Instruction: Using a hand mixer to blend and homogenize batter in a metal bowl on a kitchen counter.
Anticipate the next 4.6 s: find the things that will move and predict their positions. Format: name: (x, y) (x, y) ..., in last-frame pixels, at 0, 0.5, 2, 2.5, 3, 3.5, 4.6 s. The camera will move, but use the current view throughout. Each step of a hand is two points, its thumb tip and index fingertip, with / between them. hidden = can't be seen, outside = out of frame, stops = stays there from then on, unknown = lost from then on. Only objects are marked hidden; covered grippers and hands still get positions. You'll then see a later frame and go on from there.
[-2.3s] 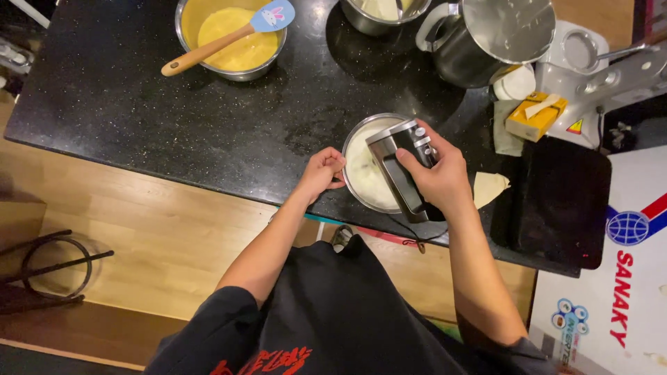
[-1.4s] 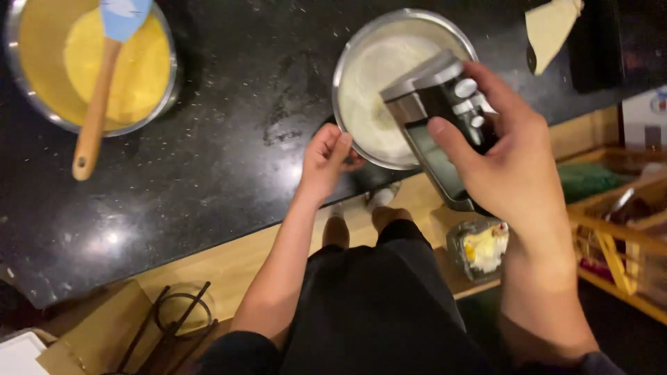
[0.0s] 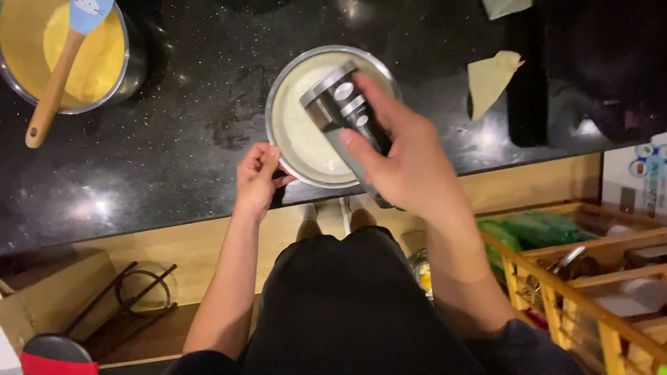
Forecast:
black and silver hand mixer: (352, 127) (345, 145) (325, 169) (315, 183) (313, 188) (316, 200) (348, 170)
left hand: (275, 150)/(279, 154) (275, 154)/(280, 156) (247, 166)/(273, 185) (258, 175)/(290, 188) (263, 150)/(273, 163) (262, 158)/(271, 162) (267, 155)/(276, 160)
right hand: (345, 135)/(358, 77) (336, 151)/(331, 95) (308, 163)/(318, 113) (296, 183)/(305, 128) (295, 185)/(300, 134) (294, 196)/(298, 147) (332, 153)/(333, 111)

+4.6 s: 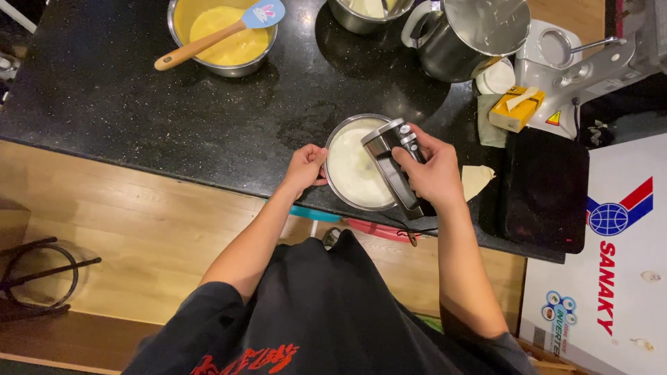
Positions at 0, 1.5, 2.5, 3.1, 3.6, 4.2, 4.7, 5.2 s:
right hand: (397, 149)/(405, 126) (384, 156)/(393, 129) (389, 154)/(398, 129) (385, 154)/(394, 129) stops

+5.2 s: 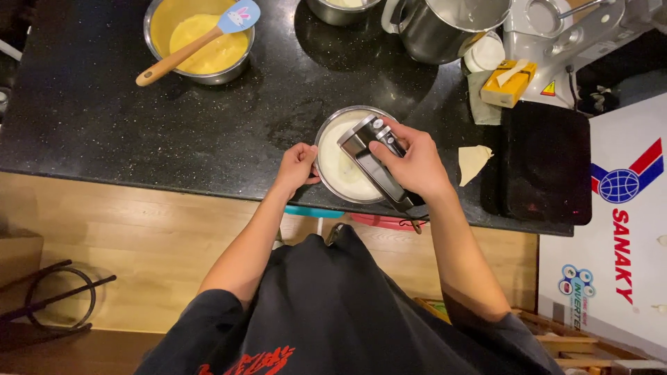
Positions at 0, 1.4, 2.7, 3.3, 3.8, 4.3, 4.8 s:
black and silver hand mixer: (379, 161) (378, 160) (376, 156) (362, 151) (372, 135) (394, 146) (388, 168)
right hand: (369, 144)/(376, 119) (366, 145)/(374, 117) (365, 144)/(374, 116) (348, 139)/(353, 111) (359, 124)/(366, 95) (385, 133)/(395, 106) (375, 156)/(381, 127)

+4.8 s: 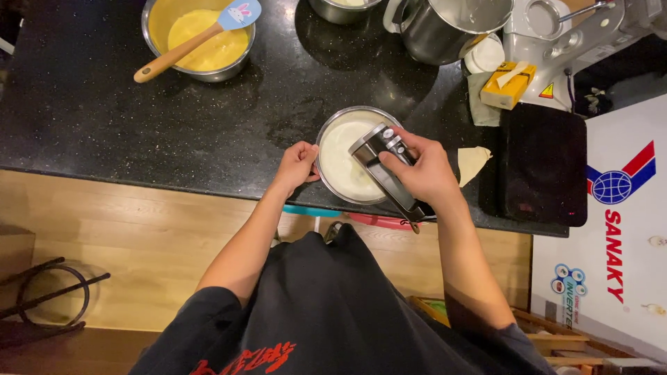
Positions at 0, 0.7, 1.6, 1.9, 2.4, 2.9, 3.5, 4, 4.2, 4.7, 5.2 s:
black and silver hand mixer: (390, 169) (384, 150) (377, 156) (387, 158) (390, 152) (390, 147) (383, 148) (383, 156) (374, 152) (388, 138) (372, 147)
left hand: (315, 147)/(319, 155) (314, 146)/(318, 154) (316, 145)/(318, 150) (315, 146)/(318, 152) (311, 151)/(317, 160) (323, 183)/(330, 185) (305, 134)/(315, 145) (314, 136)/(316, 143) (315, 135)/(318, 143) (313, 138)/(317, 148) (312, 156)/(318, 165)
right hand: (377, 156)/(384, 128) (374, 139)/(382, 111) (365, 141)/(375, 115) (374, 142)/(384, 116) (384, 144)/(386, 114) (384, 141)/(383, 110) (374, 138)/(381, 111) (376, 147)/(386, 122) (365, 140)/(375, 116) (380, 123)/(391, 99) (360, 144)/(368, 111)

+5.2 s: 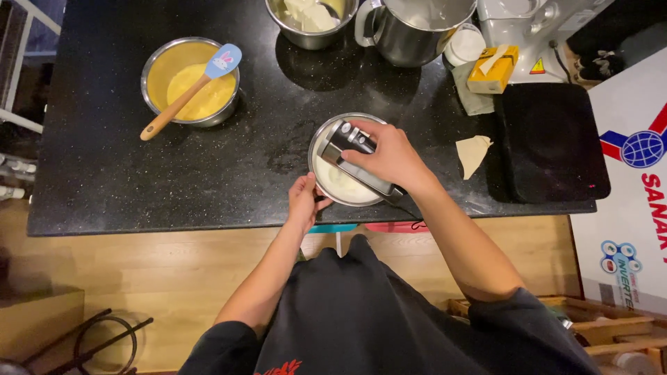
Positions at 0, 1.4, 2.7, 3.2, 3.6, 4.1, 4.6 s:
black and silver hand mixer: (356, 155) (367, 137) (347, 139) (381, 145) (380, 170) (340, 145) (379, 153)
left hand: (311, 174)/(318, 181) (309, 156)/(314, 166) stops
right hand: (343, 155)/(347, 123) (351, 128)/(362, 101) (334, 134)/(338, 102) (364, 138)/(375, 109) (362, 169)/(369, 137) (324, 146)/(329, 113) (363, 148)/(371, 119)

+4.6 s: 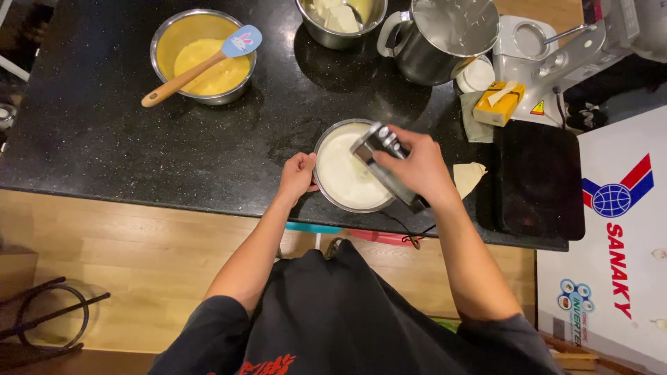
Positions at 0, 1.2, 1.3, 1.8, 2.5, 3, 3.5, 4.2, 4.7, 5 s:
black and silver hand mixer: (388, 164) (378, 169) (373, 168) (372, 164) (377, 166) (377, 165) (379, 167) (379, 168) (374, 161) (377, 168)
right hand: (373, 156)/(385, 129) (362, 157)/(377, 131) (359, 157)/(374, 132) (360, 152)/(375, 128) (366, 154)/(379, 128) (365, 150)/(378, 127) (365, 154)/(376, 127) (365, 155)/(374, 127) (364, 150)/(376, 121) (366, 156)/(377, 128)

